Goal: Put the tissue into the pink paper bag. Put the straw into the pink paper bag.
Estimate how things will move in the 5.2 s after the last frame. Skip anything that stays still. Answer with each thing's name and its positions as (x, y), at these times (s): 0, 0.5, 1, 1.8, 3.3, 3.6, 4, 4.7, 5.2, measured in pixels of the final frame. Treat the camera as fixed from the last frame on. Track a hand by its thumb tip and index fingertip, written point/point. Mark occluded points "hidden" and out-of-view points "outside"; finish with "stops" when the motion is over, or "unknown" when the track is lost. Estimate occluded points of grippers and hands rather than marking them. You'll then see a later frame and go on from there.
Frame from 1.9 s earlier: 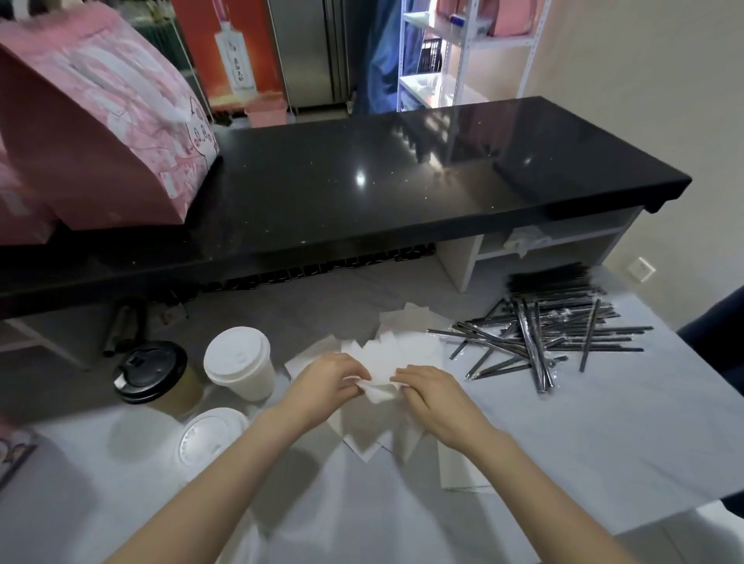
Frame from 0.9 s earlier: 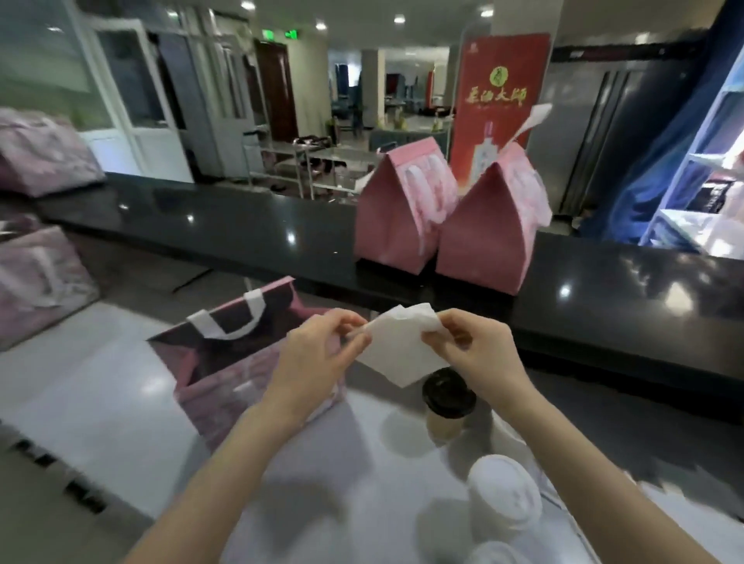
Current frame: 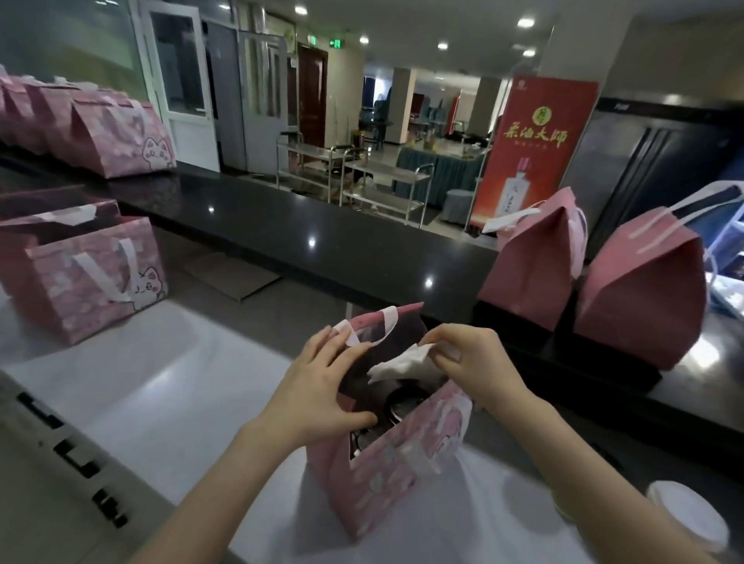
white tissue: (407, 366) (385, 425) (392, 417) stops
black wrapped straw: hidden hidden hidden hidden outside outside outside (463, 357) (396, 388)
pink paper bag with white handles: (389, 433) (383, 429) (414, 435) hidden hidden hidden (582, 480) (435, 444) (395, 436)
left hand: (376, 418)/(371, 338) (374, 443)/(369, 334) (426, 365)/(421, 328) outside outside outside outside (392, 398)/(383, 377) (353, 434)/(368, 349)
right hand: (434, 353)/(420, 347) (390, 426)/(403, 421) (491, 378)/(485, 374) outside outside outside outside (465, 359)/(462, 351) (413, 377)/(398, 378)

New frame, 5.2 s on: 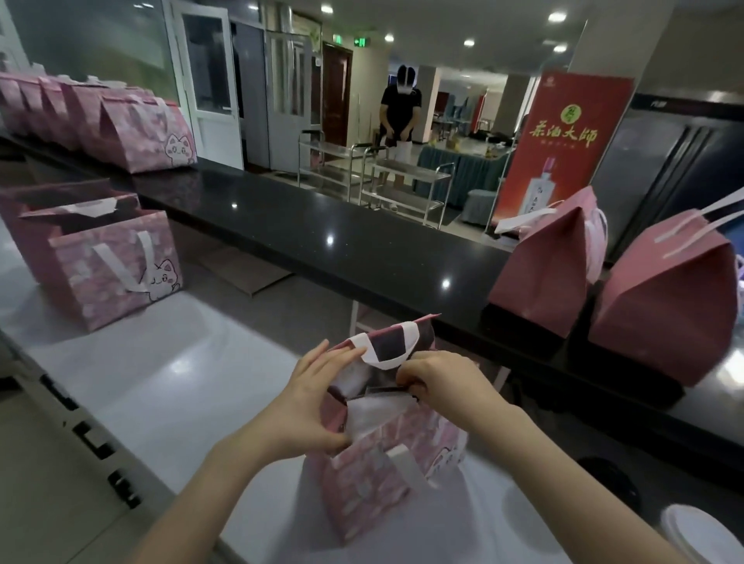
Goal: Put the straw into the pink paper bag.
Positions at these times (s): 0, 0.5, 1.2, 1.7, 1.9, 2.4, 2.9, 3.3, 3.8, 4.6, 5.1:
black wrapped straw: (389, 390) (404, 415) hidden hidden hidden hidden hidden hidden hidden hidden hidden
pink paper bag with white handles: (386, 440) (405, 441) (400, 425) (372, 400) (366, 396) (363, 395) (364, 405) (365, 413) (366, 419) (373, 424) (369, 416)
left hand: (345, 434)/(365, 349) (384, 413)/(379, 347) (353, 395)/(366, 335) (347, 356)/(365, 331) (346, 356)/(354, 338) (343, 359)/(367, 300) (343, 350)/(359, 304) (337, 357)/(346, 342) (336, 357)/(329, 349) (362, 370)/(368, 366) (374, 348)/(380, 341)
right hand: (411, 380)/(396, 380) (438, 410)/(430, 362) (443, 389)/(429, 338) (426, 358)/(427, 333) (418, 357)/(424, 342) (424, 355)/(415, 306) (441, 385)/(426, 352) (439, 399)/(435, 384) (446, 394)/(443, 384) (428, 384)/(419, 382) (414, 358)/(412, 350)

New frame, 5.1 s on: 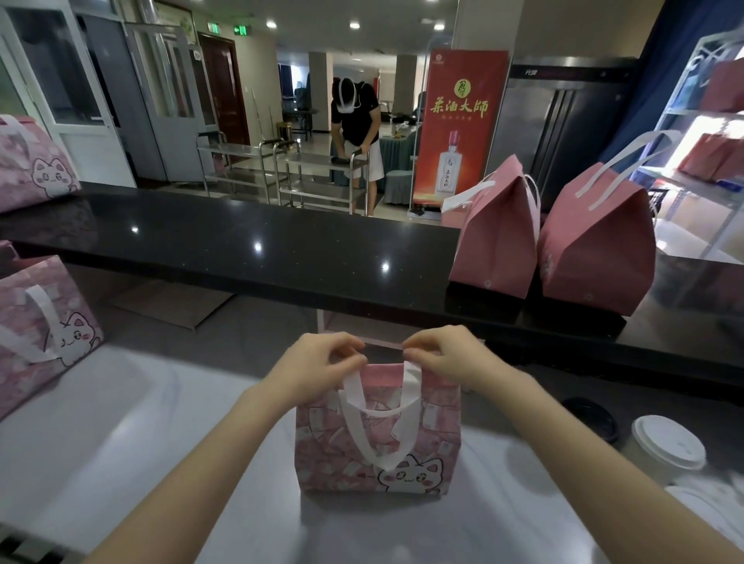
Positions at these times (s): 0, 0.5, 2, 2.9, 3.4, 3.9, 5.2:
pink paper bag with white handles: (378, 429) (378, 434) (383, 443) (350, 383) (385, 239) (399, 232) (406, 221)
left hand: (363, 357)/(366, 347) (381, 373)/(376, 367) (386, 475)/(373, 468) (352, 494)/(296, 428) (376, 298)/(340, 233) (376, 274)/(364, 221) (245, 312)/(247, 291)
right hand: (405, 355)/(399, 348) (388, 376)/(388, 374) (398, 513)/(403, 456) (384, 488)/(399, 404) (399, 306)/(422, 236) (410, 276)/(426, 223) (299, 309)/(294, 292)

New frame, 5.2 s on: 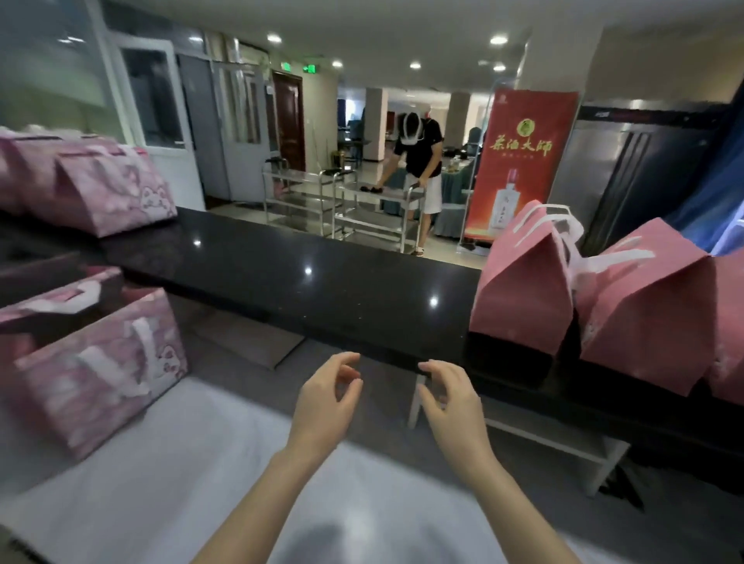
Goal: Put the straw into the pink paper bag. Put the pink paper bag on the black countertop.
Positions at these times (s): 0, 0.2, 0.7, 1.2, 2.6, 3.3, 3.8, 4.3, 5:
pink paper bag with white handles: (99, 363) (99, 363) (99, 363) (94, 365) (495, 548) (530, 554) (523, 541) (529, 543) (510, 538)
brown paper cup with black lid: outside outside outside outside outside outside outside (692, 558) (642, 435)
left hand: (357, 383)/(361, 359) (260, 423)/(263, 399) (28, 420)/(19, 397) outside outside/(466, 487) outside/(530, 502) outside/(526, 524) outside/(561, 556) outside/(539, 480)
right hand: (421, 388)/(417, 367) (328, 419)/(326, 399) (90, 419)/(110, 378) outside/(32, 352) outside outside outside outside outside

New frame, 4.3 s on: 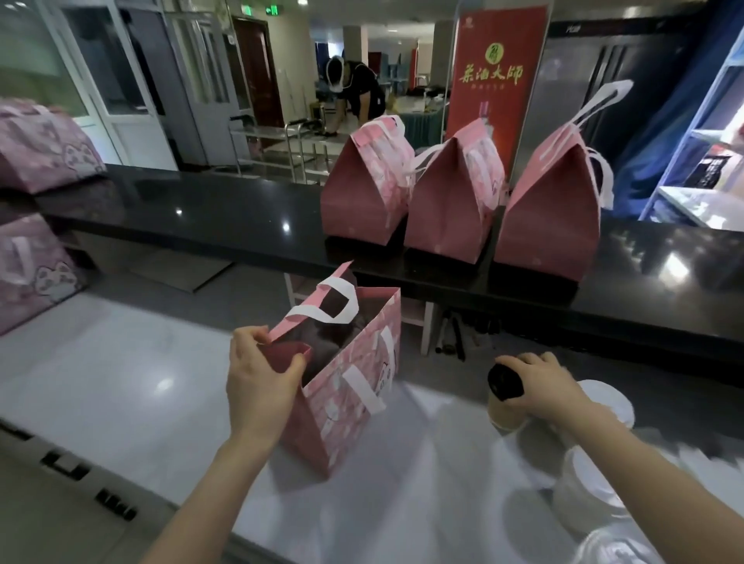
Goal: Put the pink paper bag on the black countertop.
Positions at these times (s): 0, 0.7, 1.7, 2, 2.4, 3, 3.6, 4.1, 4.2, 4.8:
pink paper bag with white handles: (337, 372) (317, 378) (341, 392) (333, 387) (321, 372) (311, 349) (360, 381) (454, 436) (457, 438) (455, 430)
brown paper cup with black lid: (509, 395) (419, 295) (344, 397) (328, 405) (333, 397) (336, 389) (391, 402) stops
white paper cup with white lid: (610, 549) (610, 549) (610, 549) (610, 549) (610, 549) (610, 549) (610, 549) (610, 549) outside (604, 471)
left hand: (306, 350)/(269, 336) (309, 368)/(289, 306) (291, 403)/(297, 308) (270, 405)/(285, 302) (260, 404)/(284, 292) (271, 382)/(289, 284) (333, 389)/(333, 297) (422, 442)/(424, 345) (427, 448)/(431, 350) (400, 436)/(408, 334)
right hand: (502, 397)/(496, 355) (406, 325)/(399, 247) (321, 421)/(307, 370) (324, 421)/(300, 381) (320, 396)/(294, 372) (307, 379)/(295, 364) (425, 408)/(419, 392) outside/(599, 506) outside/(597, 529) (635, 531)/(609, 419)

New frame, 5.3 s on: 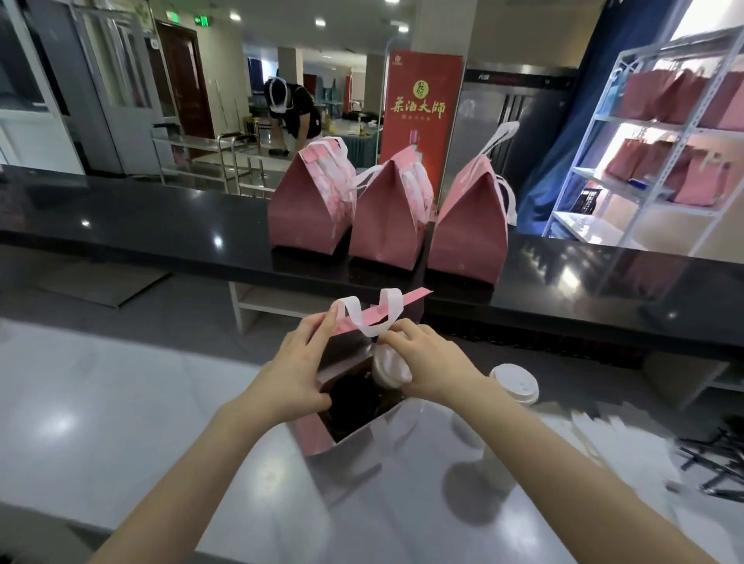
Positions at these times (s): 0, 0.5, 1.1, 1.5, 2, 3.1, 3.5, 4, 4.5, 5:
pink paper bag with white handles: (358, 384) (374, 386) (377, 391) (377, 393) (372, 389) (368, 382) (371, 393) (319, 384) stops
white paper cup with white lid: (392, 364) (382, 370) (373, 368) (380, 371) (369, 367) (374, 361) (374, 361) hidden hidden hidden
white tissue: hidden hidden hidden hidden hidden hidden hidden hidden (637, 458) (616, 457)
left hand: (326, 395)/(338, 300) (312, 378)/(332, 307) (316, 404)/(327, 297) (330, 413)/(328, 295) (332, 407)/(329, 294) (316, 330)/(310, 293) (340, 319)/(338, 283) (582, 388)/(590, 370) (610, 458)/(623, 438) (614, 453)/(602, 446)
right hand: (407, 385)/(379, 338) (392, 386)/(374, 343) (384, 383)/(365, 343) (390, 381)/(368, 343) (377, 373)/(359, 343) (394, 375)/(390, 374) (388, 368)/(383, 349) (613, 419)/(606, 410) (651, 467)/(645, 447) (625, 460)/(619, 455)

